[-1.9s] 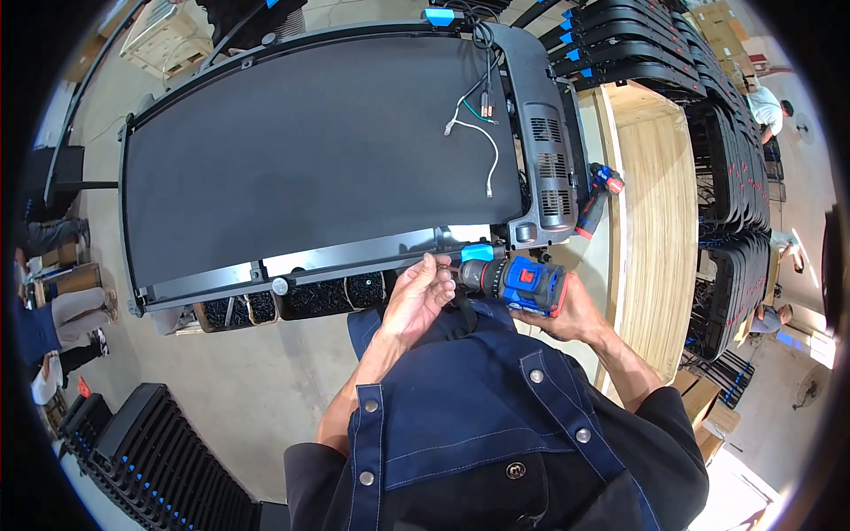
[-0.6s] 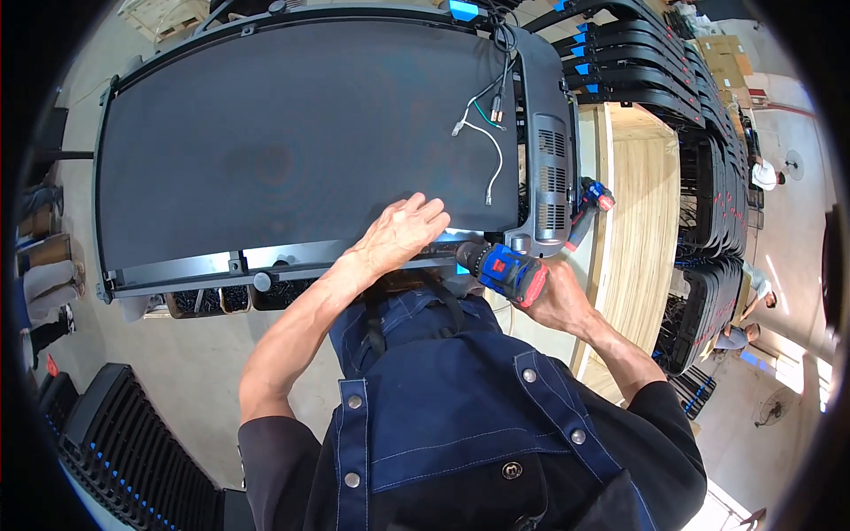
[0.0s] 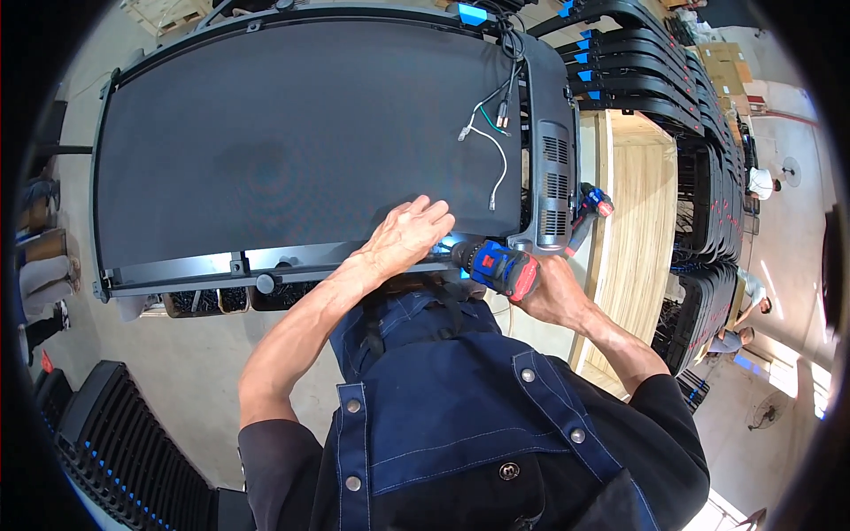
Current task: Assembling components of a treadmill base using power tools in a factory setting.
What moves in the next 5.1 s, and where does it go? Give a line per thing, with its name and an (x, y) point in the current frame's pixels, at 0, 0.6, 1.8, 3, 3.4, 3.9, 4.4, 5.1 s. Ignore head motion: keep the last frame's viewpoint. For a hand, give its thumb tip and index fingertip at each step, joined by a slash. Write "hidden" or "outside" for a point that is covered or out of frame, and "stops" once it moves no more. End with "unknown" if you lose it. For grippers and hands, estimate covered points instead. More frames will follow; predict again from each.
blue and red cordless drill: (499, 267) (486, 281) (474, 295) (505, 315) (493, 338) (497, 333) (402, 302) (354, 270)
left hand: (430, 235)/(435, 231) (435, 237)/(439, 231) (437, 246)/(438, 240) (423, 250)/(451, 240) (429, 252)/(443, 237) (407, 266)/(417, 237) (295, 52)/(288, 38) outside
right hand: (507, 290)/(510, 271) (515, 288)/(506, 262) (499, 305)/(499, 269) (511, 334)/(506, 288) (495, 358)/(499, 320) (494, 354)/(492, 322) (400, 340)/(400, 313) (350, 299)/(350, 276)

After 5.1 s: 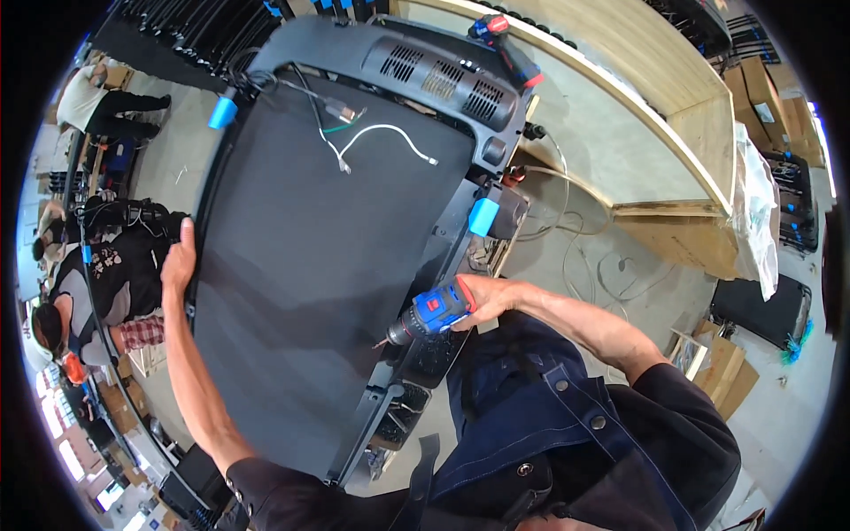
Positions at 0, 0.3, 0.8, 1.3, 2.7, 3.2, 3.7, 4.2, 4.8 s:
blue and red cordless drill: (436, 309) (455, 321) (483, 336) (555, 298) (580, 246) (582, 264) (581, 240) (522, 196) (512, 203)
assembled treadmill base with motor cover: (339, 239) (312, 218) (356, 254) (341, 272) stops
left hand: (186, 222)/(184, 252) (108, 271)/(112, 295) (206, 215)/(202, 240) (360, 328)/(356, 318) (476, 306)/(474, 296) (462, 303)/(465, 299) (465, 269)/(476, 257) (471, 237)/(501, 223) (473, 235)/(501, 225)
right hand: (456, 328)/(438, 315) (474, 334)/(462, 320) (494, 347)/(460, 322) (557, 338)/(540, 309) (587, 291)/(564, 268) (584, 301)/(567, 274) (580, 288)/(565, 262) (548, 207)/(523, 190) (541, 214)/(513, 197)

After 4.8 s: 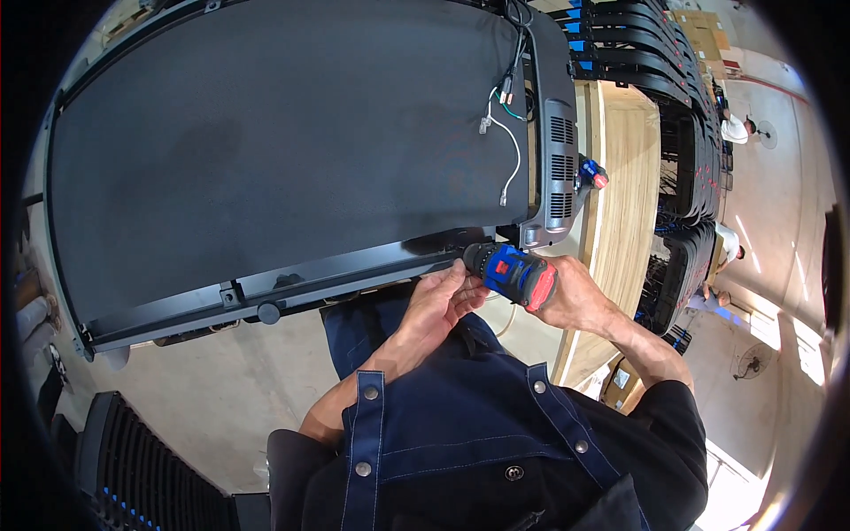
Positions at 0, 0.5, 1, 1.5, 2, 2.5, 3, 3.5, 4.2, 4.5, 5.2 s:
blue and red cordless drill: (513, 275) (475, 259) (475, 253) (477, 255) (506, 318) (412, 260) hidden hidden hidden hidden hidden
assembled treadmill base with motor cover: (312, 157) (312, 157) (312, 157) (312, 157) (312, 157) (312, 157) (318, 122) (150, 440) outside outside outside
left hand: (457, 259)/(477, 273) (550, 303)/(551, 277) (546, 288)/(539, 275) (546, 296)/(537, 284) (320, 315)/(299, 298) (240, 294)/(222, 268) (215, 302)/(213, 280) unknown
right hand: (524, 303)/(517, 273) (530, 315)/(519, 286) (528, 316)/(521, 272) (527, 318)/(511, 274) (517, 341)/(500, 292) (403, 283)/(426, 259) (317, 213)/(311, 215) (158, 304)/(165, 299) (116, 433)/(120, 424) (100, 452)/(103, 444) (157, 517)/(159, 512)

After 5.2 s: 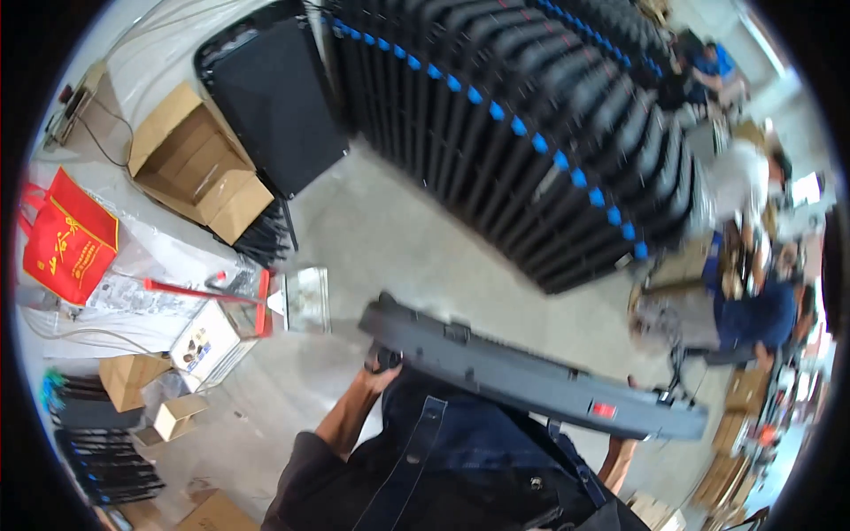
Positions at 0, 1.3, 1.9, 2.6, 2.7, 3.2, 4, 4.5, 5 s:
assembled treadmill base with motor cover: (525, 378) (290, 79) (293, 97) hidden hidden hidden hidden hidden hidden
left hand: (399, 328)/(410, 313) (311, 185)/(315, 188) (421, 333)/(425, 334) (471, 452)/(470, 446) (469, 470)/(465, 464) (461, 513)/(459, 504) outside outside outside
right hand: (560, 262)/(546, 262) (364, 38)/(360, 49) (391, 231)/(391, 230) (282, 476)/(284, 472) outside outside outside outside outside

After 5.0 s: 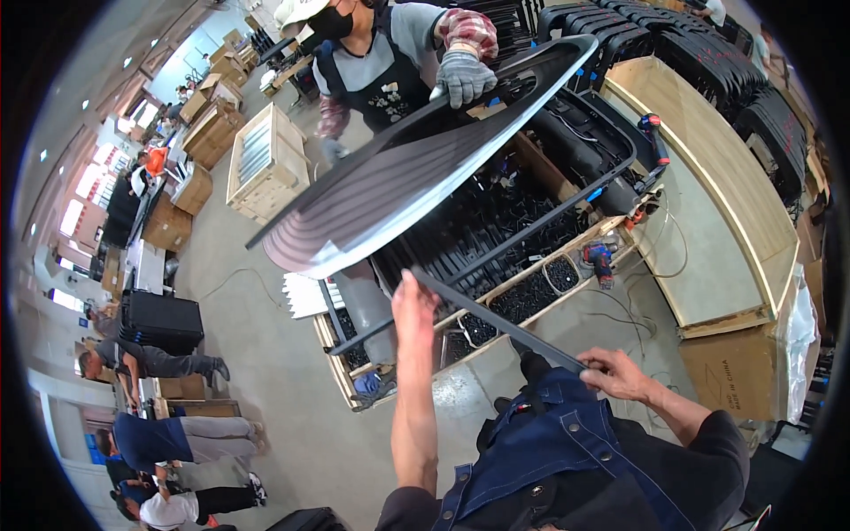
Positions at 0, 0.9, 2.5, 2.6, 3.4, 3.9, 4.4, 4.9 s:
long black metal bar: (498, 321) (461, 183) (467, 264) (468, 262) hidden hidden hidden hidden
treadmill deck board with belt loop: (418, 166) (471, 128) (460, 174) (461, 172) (446, 203) (438, 212) (441, 219) (445, 221)
left hand: (406, 275)/(419, 275) (423, 241)/(422, 229) (397, 242)/(405, 246) (400, 245)/(407, 249) (413, 279)/(420, 288) (398, 286)/(402, 293) (415, 304)/(424, 311) (390, 319)/(393, 316)
right hand: (584, 375)/(580, 361) (497, 222)/(488, 213) (460, 246)/(458, 236) (466, 246)/(463, 236) (599, 144)/(595, 155) (588, 164)/(604, 175) (596, 164)/(609, 177) (601, 173)/(604, 176)

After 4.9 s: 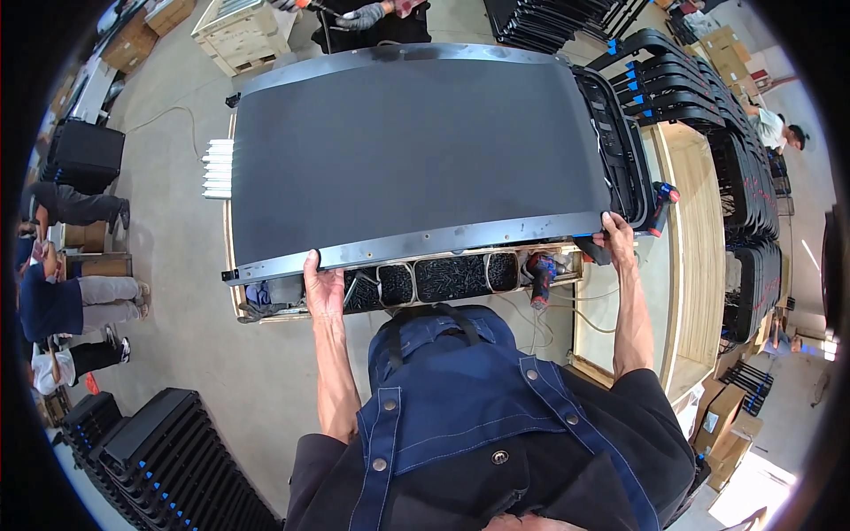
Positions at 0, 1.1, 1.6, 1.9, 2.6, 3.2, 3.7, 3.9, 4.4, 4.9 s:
treadmill deck board with belt loop: (416, 153) (409, 157) (412, 179) (406, 146) stops
black pneumatic screwdriver with air hose: hidden (672, 221) (672, 221) (647, 233) (620, 332) (528, 323) (576, 272) (593, 274) (600, 270) (471, 208)
left hand: (310, 252)/(314, 244) (271, 241)/(285, 230) (283, 254)/(286, 248) (351, 295)/(361, 303) (335, 281)/(328, 281) (334, 284)/(328, 281) (469, 310)/(472, 297) (491, 313)/(491, 298) (483, 289)/(483, 281) (420, 239)/(449, 248)
right hand: (604, 212)/(602, 212) (623, 245)/(624, 240) (606, 262)/(604, 263) (619, 257)/(620, 256) (668, 326)/(653, 321) (612, 290)/(606, 271) (587, 237)/(575, 209) (590, 242)/(580, 215) (570, 241)/(570, 214) (430, 223)/(431, 190)

